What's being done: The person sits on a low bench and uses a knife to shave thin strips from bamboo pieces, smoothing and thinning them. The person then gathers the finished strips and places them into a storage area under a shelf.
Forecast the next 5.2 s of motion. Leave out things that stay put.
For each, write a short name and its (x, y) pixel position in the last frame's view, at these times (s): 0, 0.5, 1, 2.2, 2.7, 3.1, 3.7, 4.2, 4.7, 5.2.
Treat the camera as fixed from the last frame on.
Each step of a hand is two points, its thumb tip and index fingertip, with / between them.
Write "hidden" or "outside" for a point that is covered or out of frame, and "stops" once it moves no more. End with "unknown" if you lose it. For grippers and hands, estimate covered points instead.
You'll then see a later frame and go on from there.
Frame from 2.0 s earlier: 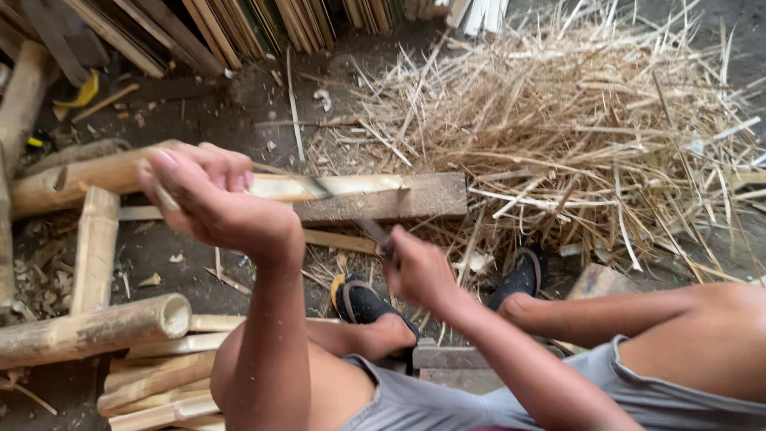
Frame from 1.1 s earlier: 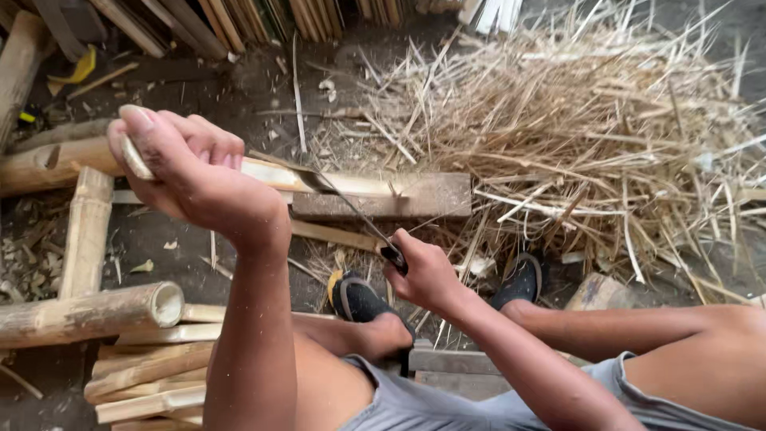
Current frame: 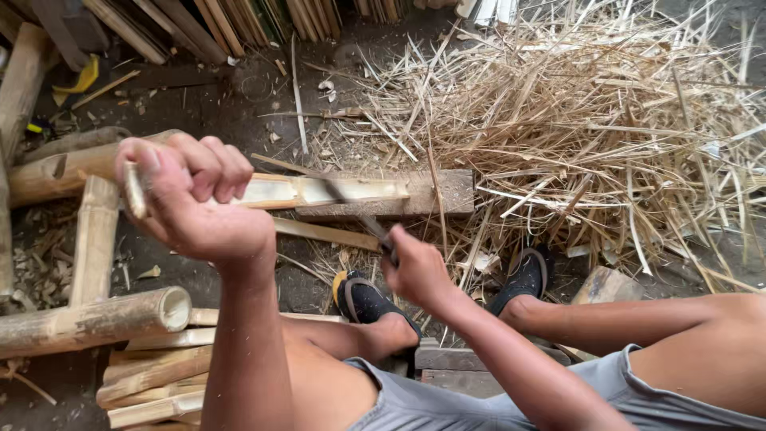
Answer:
long knife with blue handle end: (359, 213) (398, 213) (415, 205) (397, 203) (402, 213) (412, 211) (394, 194) (434, 215) (415, 200) (429, 207)
split bamboo slat: (278, 192) (258, 206) (255, 193) (245, 200) (239, 194) (241, 182) (244, 168) (236, 166) (234, 152) (230, 143)
left hand: (132, 160)/(176, 189) (120, 163)/(165, 193) (98, 144)/(156, 181) (90, 145)/(148, 190) (83, 140)/(129, 179) (125, 111)/(166, 159) (126, 111)/(156, 160) (147, 111)/(161, 109) (170, 92)/(165, 117) (132, 72)/(148, 102)
right hand: (396, 259)/(396, 243) (404, 251)/(407, 241) (422, 244)/(429, 233) (412, 244)/(418, 230) (425, 256)/(424, 247) (425, 257)/(430, 249) (425, 250)/(429, 236) (447, 254)/(451, 243) (432, 241)/(432, 222) (444, 234)/(442, 217)

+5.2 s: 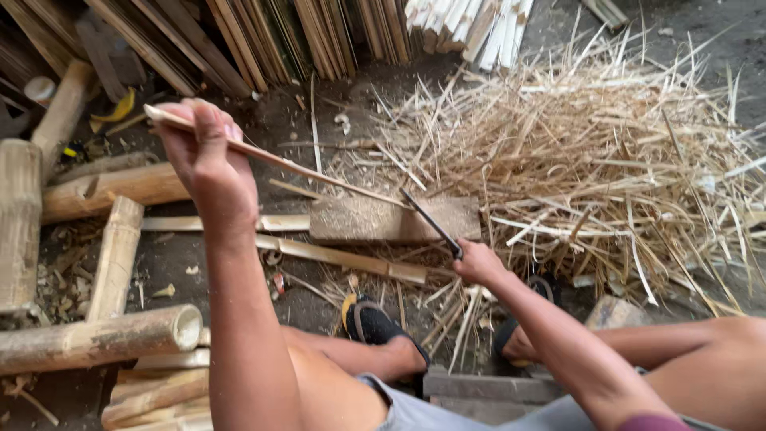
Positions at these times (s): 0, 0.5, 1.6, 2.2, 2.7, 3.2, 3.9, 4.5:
long knife with blue handle end: (438, 230) (415, 221) (440, 247) (316, 278) (288, 316) (342, 255) (418, 222) (448, 218)
split bamboo slat: (278, 162) (294, 169) (268, 165) (154, 313) (198, 382) (200, 405) (200, 405) hidden
split bamboo slat: (335, 257) (335, 257) (335, 257) (335, 257) (335, 257) (310, 250) (354, 204) (415, 185)
left hand: (196, 102)/(204, 127) (221, 102)/(228, 127) (346, 172)/(344, 170) (216, 308)/(217, 309) (272, 361)/(232, 387) (315, 248)/(297, 261) (349, 182)/(347, 185) (422, 261)/(422, 272)
right hand: (453, 256)/(451, 240) (432, 262)/(428, 236) (446, 276)/(450, 273) (340, 303)/(348, 292) (318, 331)/(320, 319) (359, 279)/(364, 273) (412, 263)/(425, 252) (431, 247)/(437, 244)

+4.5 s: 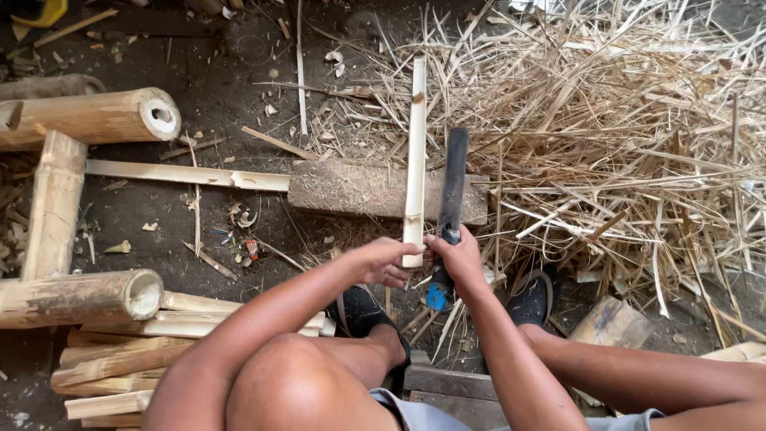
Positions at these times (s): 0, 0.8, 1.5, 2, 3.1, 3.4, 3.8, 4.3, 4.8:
long knife with blue handle end: (451, 210) (460, 199) (437, 217) (414, 221) (384, 255) (371, 259) (351, 252) (406, 235) (424, 224)
split bamboo slat: (415, 162) (396, 58) (360, 210) (325, 216) (334, 414) (319, 426) (315, 419) (274, 317) (247, 255)
left hand: (415, 254)/(414, 264) outside (249, 2)/(297, 16) (208, 52)/(271, 86) (180, 392)/(199, 357) (183, 430)/(217, 357) (164, 416)/(178, 357) (51, 257)/(86, 238) outside/(93, 198)
right hand: (428, 241)/(434, 237) (452, 245)/(460, 234) (450, 285)/(454, 281) (429, 283)/(440, 273) (427, 363)/(447, 351) (430, 389)/(450, 377) (414, 361)/(430, 348) (421, 288)/(423, 272) (433, 268)/(433, 250)

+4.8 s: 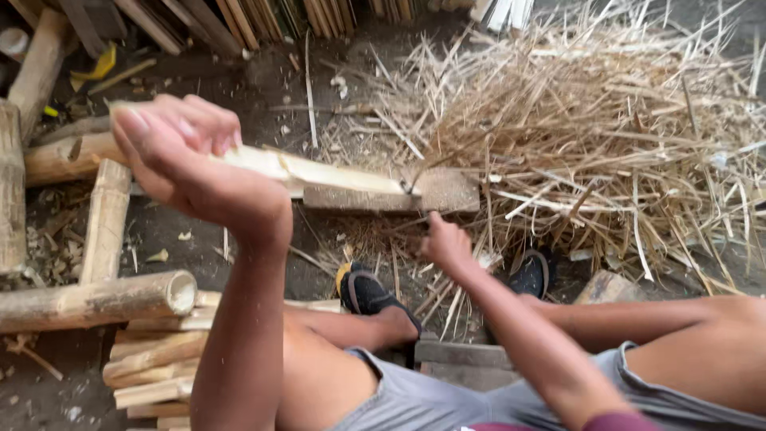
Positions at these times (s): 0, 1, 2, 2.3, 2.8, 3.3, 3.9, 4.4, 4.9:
long knife with blue handle end: (421, 201) (372, 178) (376, 198) (368, 180) (338, 182) (344, 180) (404, 204) (459, 204) (394, 197)
split bamboo slat: (285, 166) (319, 180) (299, 177) (289, 165) (281, 159) (279, 158) (273, 158) (288, 138) (330, 179)
left hand: (137, 105)/(194, 134) (230, 140)/(254, 170) (189, 140)/(223, 169) (167, 112)/(202, 146) (161, 117)/(191, 147) (155, 114)/(185, 141) (140, 103)/(174, 135) (130, 88)/(239, 116) (187, 139)/(274, 159)
right hand: (431, 238)/(431, 224) (402, 256)/(410, 243) (402, 245)/(410, 237) (409, 250)/(409, 238) (397, 251)/(404, 242) (400, 244)/(404, 234) (421, 243)/(424, 231) (459, 242)/(469, 236) (415, 256)/(420, 239)

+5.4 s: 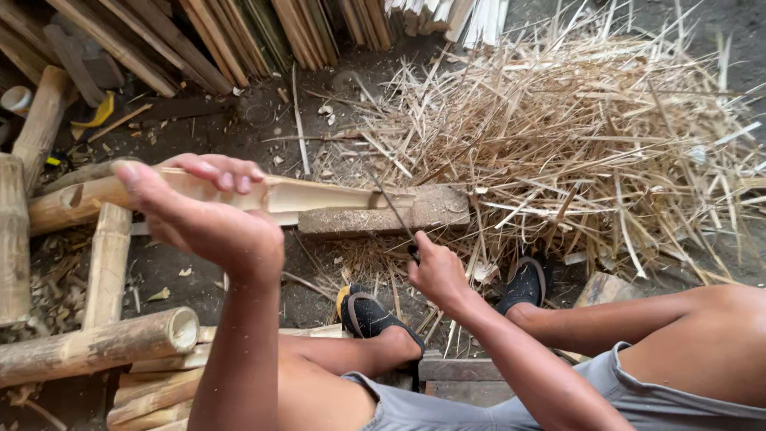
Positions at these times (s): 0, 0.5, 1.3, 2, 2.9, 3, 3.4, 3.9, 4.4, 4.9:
long knife with blue handle end: (397, 215) (408, 214) (382, 212) (410, 229) (432, 226) (417, 217) (387, 210) (412, 209) (417, 220) (380, 200)
split bamboo slat: (269, 194) (246, 186) (294, 195) (259, 185) (254, 160) (268, 152) (277, 162) (265, 154) (266, 153) (299, 163)
left hand: (111, 174)/(202, 183) (76, 161)/(166, 169) (214, 149)/(244, 195) (142, 137)/(174, 175) (157, 113)/(185, 110) (203, 129)/(219, 118) (235, 130)/(238, 130) (193, 119)/(206, 119) (215, 115)/(217, 124) (276, 128)/(261, 134)
right hand: (412, 261)/(417, 250) (424, 257)/(429, 239) (415, 277)/(416, 262) (431, 265)/(432, 253) (450, 264)/(454, 255) (439, 264)/(443, 248) (409, 272)/(411, 263) (438, 260)/(436, 248) (449, 260)/(448, 251) (404, 264)/(411, 253)

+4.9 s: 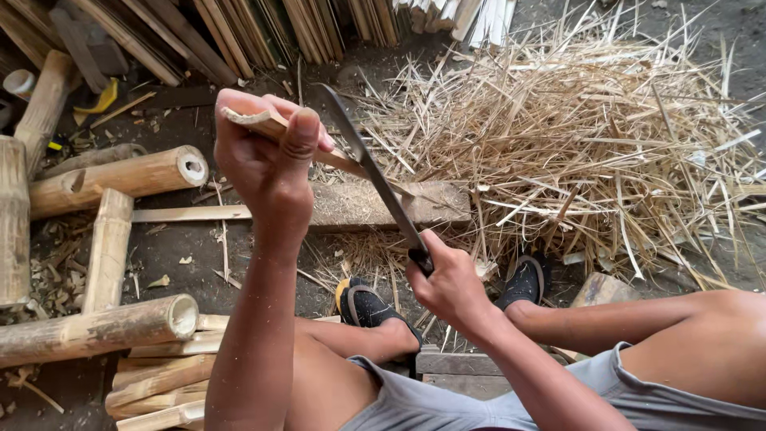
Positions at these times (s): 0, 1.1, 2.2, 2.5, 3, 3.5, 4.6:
long knife with blue handle end: (385, 194) (428, 216) (406, 199) (415, 194) (445, 230) (463, 217) (401, 213)
split bamboo slat: (314, 150) (280, 143) (274, 132) (267, 139) (350, 185) (307, 119) (290, 190)
left hand: (294, 113)/(278, 119) (223, 91)/(221, 100) (225, 70)/(226, 87) (188, 69)/(190, 91) (313, 154)/(347, 186) (356, 129)/(363, 134) (205, 153)/(233, 186)
right hand: (407, 257)/(414, 247) (447, 250)/(447, 240) (428, 246)/(426, 235) (436, 243)/(440, 228) (459, 261)/(462, 258) (468, 258)/(477, 250) (418, 259)/(420, 247)

